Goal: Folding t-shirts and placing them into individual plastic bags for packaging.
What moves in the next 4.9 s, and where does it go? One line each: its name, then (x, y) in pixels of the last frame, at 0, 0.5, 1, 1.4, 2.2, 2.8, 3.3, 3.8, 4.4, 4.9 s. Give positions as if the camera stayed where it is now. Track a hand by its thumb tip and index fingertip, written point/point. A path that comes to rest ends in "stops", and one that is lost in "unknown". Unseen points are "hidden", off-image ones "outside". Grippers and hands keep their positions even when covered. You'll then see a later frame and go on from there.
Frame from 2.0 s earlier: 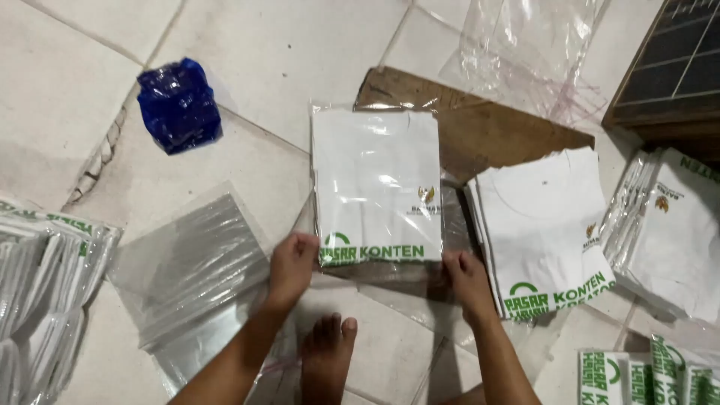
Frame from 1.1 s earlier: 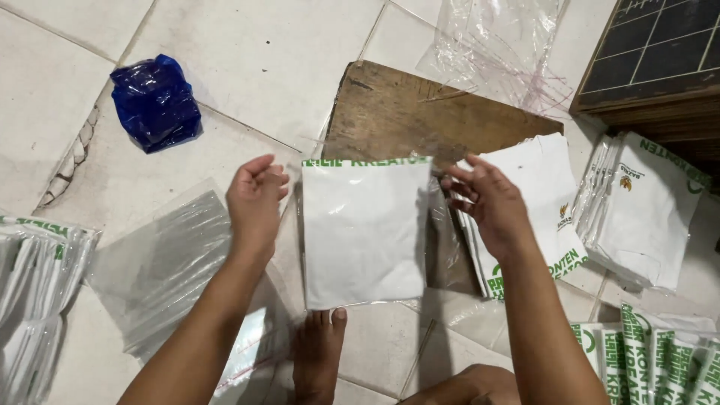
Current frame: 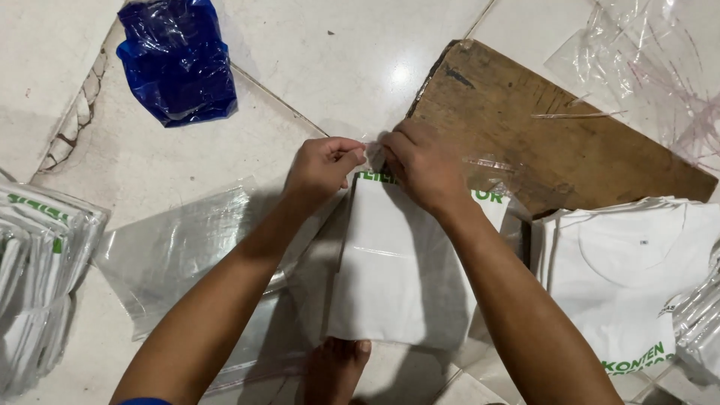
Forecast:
white t-shirt in clear plastic bag: (411, 261) (406, 262) (414, 261) (418, 262) (421, 257) (412, 260) (451, 324) outside outside hidden
left hand: (358, 155)/(362, 152) (356, 157)/(363, 155) (361, 155)/(366, 153) (371, 154)/(370, 148) (364, 175)/(370, 154) (344, 208)/(349, 177) (374, 284)/(368, 245) (414, 272)/(411, 253) (227, 337)/(207, 301) (209, 371)/(205, 355)
right hand: (389, 147)/(389, 146) (367, 147)/(375, 151) outside (584, 190)/(579, 182) (520, 193)/(512, 178) (502, 211)/(493, 196) outside outside outside outside

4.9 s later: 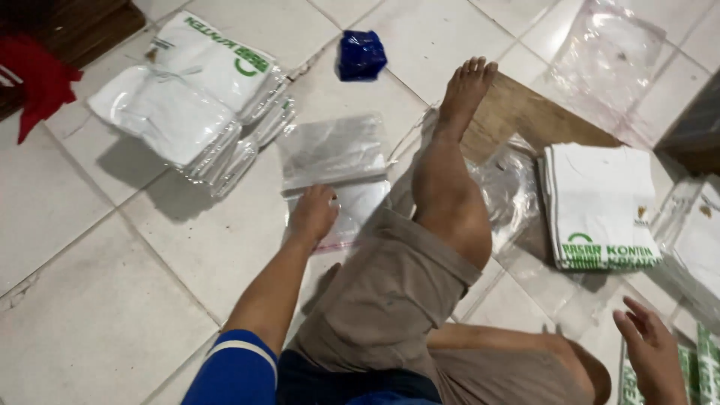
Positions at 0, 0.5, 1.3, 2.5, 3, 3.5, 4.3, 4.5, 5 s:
white t-shirt with green print: (602, 206) (602, 206) (602, 206) (602, 206) (606, 197) (624, 199) (572, 210) (568, 214) (588, 274)
clear plastic bag: (335, 169) (337, 156) (317, 120) (481, 150) (508, 158) (508, 158) (508, 158) (508, 158) (480, 162)
left hand: (335, 207)/(333, 199) (336, 189)/(333, 175) (280, 78)/(278, 86) (476, 182)/(486, 153) (561, 223)/(584, 204) (591, 155)/(594, 156) (595, 170)/(598, 160) (545, 173)/(549, 160) (484, 218)/(478, 207)
right hand: (617, 314)/(623, 300) (555, 297)/(556, 293) (483, 256)/(480, 251) (583, 261)/(589, 263) (583, 241)/(576, 249) (625, 253)/(630, 250) (601, 209)/(619, 201) (598, 205)/(606, 205) (613, 253)/(628, 248)

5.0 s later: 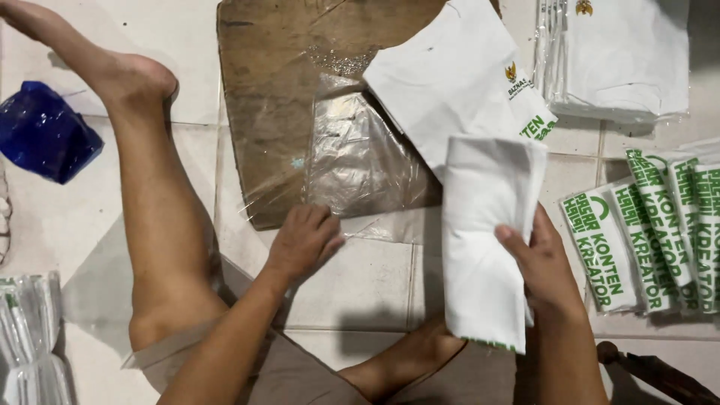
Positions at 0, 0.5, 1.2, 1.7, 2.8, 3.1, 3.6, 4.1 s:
white t-shirt with green print: (489, 239) (442, 309) (400, 320) (354, 294) (338, 261) (338, 235) (339, 201) (363, 191)
clear plastic bag: (287, 191) (292, 180) (296, 175) (310, 176) (305, 220) (311, 223) (303, 212) (331, 203)
left hand: (346, 242)/(334, 226) (334, 250)/(326, 249) (303, 244)/(314, 235) (313, 243)/(314, 207) (329, 264)/(310, 252) (338, 284)/(321, 259) (295, 260)/(310, 254) (367, 297)/(344, 274)
right hand: (497, 229)/(513, 190) (449, 294)/(463, 262) (409, 312)/(412, 275) (364, 293)/(360, 257) (340, 269)/(347, 240) (350, 266)/(373, 239) (372, 254)/(384, 247) (410, 245)/(424, 245)

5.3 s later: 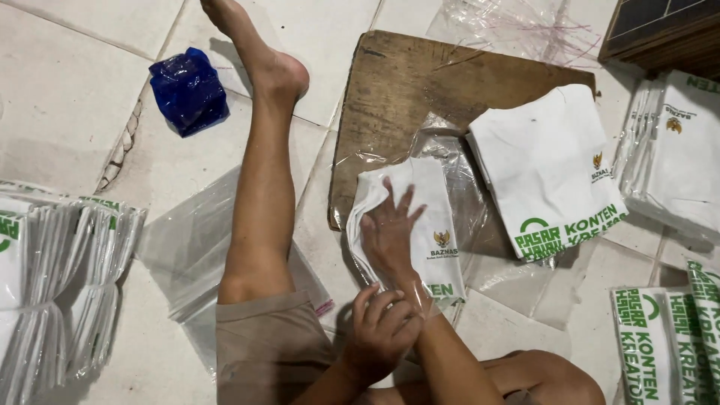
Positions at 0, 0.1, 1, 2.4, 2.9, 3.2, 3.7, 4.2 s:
white t-shirt with green print: (407, 234) (408, 232) (394, 242) (394, 219) (414, 241) (440, 296) (428, 284) (396, 275)
clear plastic bag: (399, 231) (399, 229) (394, 242) (394, 219) (414, 241) (440, 296) (426, 280) (396, 272)
left hand: (411, 314)/(415, 321) (415, 314)/(419, 318) (344, 274)/(334, 265) (344, 274)/(350, 276) (329, 256)/(335, 269) (312, 253)/(313, 269) (377, 275)/(363, 269) (326, 218)/(325, 215)
right hand: (365, 215)/(373, 182) (353, 214)/(366, 187) (444, 327)/(436, 332) (476, 248)/(476, 254) (512, 252)/(510, 257) (583, 277)/(582, 294) (474, 268)/(489, 261) (450, 242)/(459, 243)

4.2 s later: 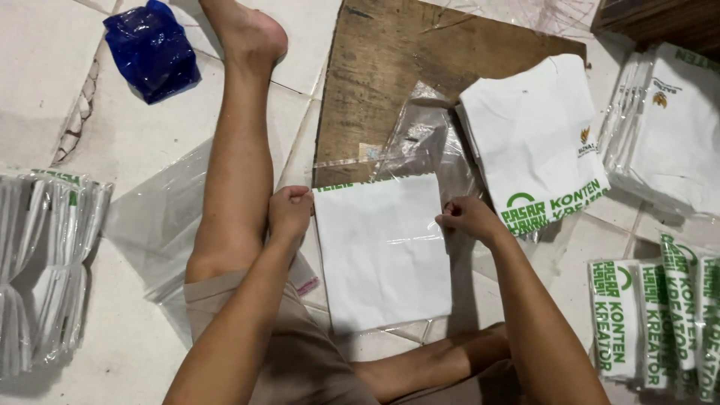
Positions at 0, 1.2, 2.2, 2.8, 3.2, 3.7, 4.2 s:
white t-shirt with green print: (382, 253) (379, 255) (379, 256) (380, 248) (383, 250) (379, 250) (474, 266)
clear plastic bag: (382, 250) (379, 251) (379, 256) (380, 248) (383, 250) (379, 250) (474, 266)
left hand: (311, 196)/(309, 192) (309, 179)/(315, 173) (311, 171)/(312, 169) (316, 183)/(313, 162) (313, 194)/(323, 186) (304, 229)/(310, 194) (306, 206)/(302, 179)
right hand: (438, 220)/(447, 221) (382, 129)/(380, 131) (432, 161)/(439, 166) (428, 164)/(426, 150) (441, 178)/(433, 171) (421, 187)/(417, 179) (595, 263)/(611, 306)

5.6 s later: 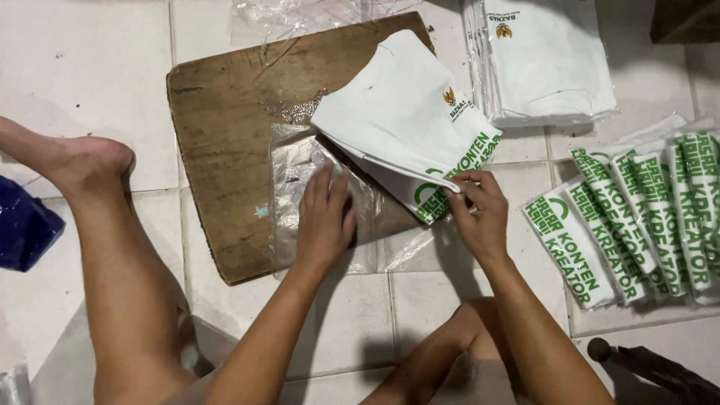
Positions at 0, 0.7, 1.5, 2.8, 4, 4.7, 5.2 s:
white t-shirt with green print: (405, 118) (403, 201) (407, 195) (390, 293) (403, 279) (404, 295) (423, 290)
clear plastic bag: (68, 382) (68, 382) (68, 382) (68, 382) (106, 393) outside outside
left hand: (353, 211)/(347, 172) (343, 195)/(348, 186) (270, 255)/(253, 230) (102, 343)/(45, 335) (81, 359)/(71, 352) outside outside
right hand: (449, 189)/(445, 179) (474, 247)/(471, 247) (395, 194)/(412, 166) (376, 317)/(373, 290) (391, 298)/(391, 284) (394, 312)/(392, 293) (422, 306)/(420, 292)

